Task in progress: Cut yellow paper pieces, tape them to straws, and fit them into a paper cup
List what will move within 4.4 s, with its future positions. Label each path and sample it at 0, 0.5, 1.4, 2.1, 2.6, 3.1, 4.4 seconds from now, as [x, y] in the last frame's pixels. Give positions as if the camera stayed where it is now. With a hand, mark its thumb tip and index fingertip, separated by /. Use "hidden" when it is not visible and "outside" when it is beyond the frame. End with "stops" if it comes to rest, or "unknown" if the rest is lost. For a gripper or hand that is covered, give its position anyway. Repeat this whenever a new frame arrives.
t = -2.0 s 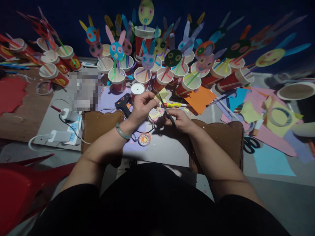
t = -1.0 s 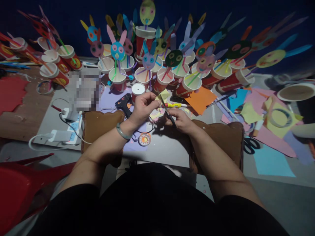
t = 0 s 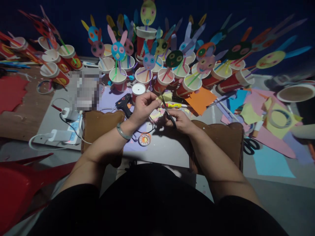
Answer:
yellow paper piece: [164, 97] [164, 98] [163, 98] [161, 99] [158, 99] stops

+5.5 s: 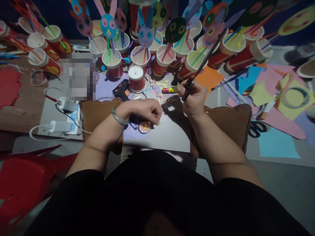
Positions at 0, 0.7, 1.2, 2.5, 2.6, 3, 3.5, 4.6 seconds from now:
black-handled scissors: [194, 77] [191, 76] [188, 78] [166, 93] stops
yellow paper piece: hidden hidden [169, 91] [157, 78] stops
small round yellow paper cutout: [158, 123] [145, 127] stops
left hand: [158, 126]/[154, 125] [147, 127]/[144, 125] [174, 99]/[167, 94] [161, 82]/[154, 83] [161, 82]/[155, 85] [162, 81]/[155, 84] [162, 81]/[155, 85] [161, 77]/[152, 82]
right hand: [176, 84]/[180, 89] [173, 86]/[178, 90] [170, 92]/[174, 96] [162, 109]/[168, 107] [162, 108]/[168, 107] [162, 109]/[169, 108] [161, 108]/[169, 107] [161, 106]/[169, 107]

